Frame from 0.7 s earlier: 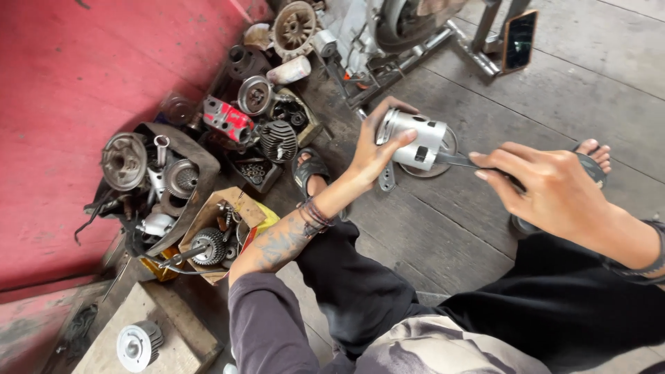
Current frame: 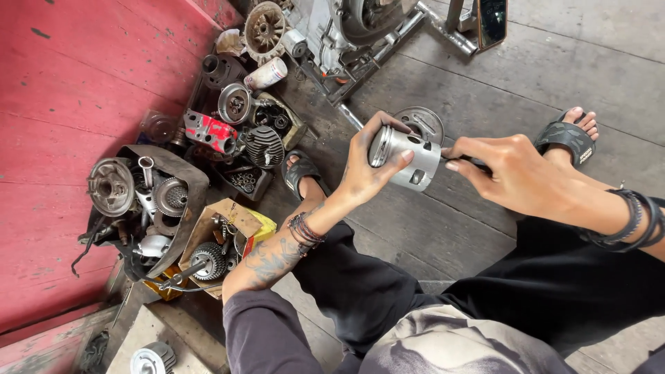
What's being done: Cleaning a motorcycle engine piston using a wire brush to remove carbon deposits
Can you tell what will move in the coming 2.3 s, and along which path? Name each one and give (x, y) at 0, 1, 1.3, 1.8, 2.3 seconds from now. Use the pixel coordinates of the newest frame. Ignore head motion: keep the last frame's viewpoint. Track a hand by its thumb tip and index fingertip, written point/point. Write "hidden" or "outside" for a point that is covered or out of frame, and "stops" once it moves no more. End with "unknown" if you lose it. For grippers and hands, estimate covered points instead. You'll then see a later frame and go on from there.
silver engine piston: (405, 158) (402, 165) (387, 148) (395, 162) (405, 169)
black-handled wire brush: (457, 156) (446, 168) (454, 156) (447, 166) (452, 167)
left hand: (410, 158)/(406, 133) (406, 166)/(404, 137) (394, 156)/(386, 123) (404, 173)/(394, 136) (411, 181)/(403, 142)
right hand: (458, 167)/(454, 159) (447, 171)/(450, 164) (469, 164)/(468, 155) (453, 181)/(450, 166) (452, 179)/(456, 164)

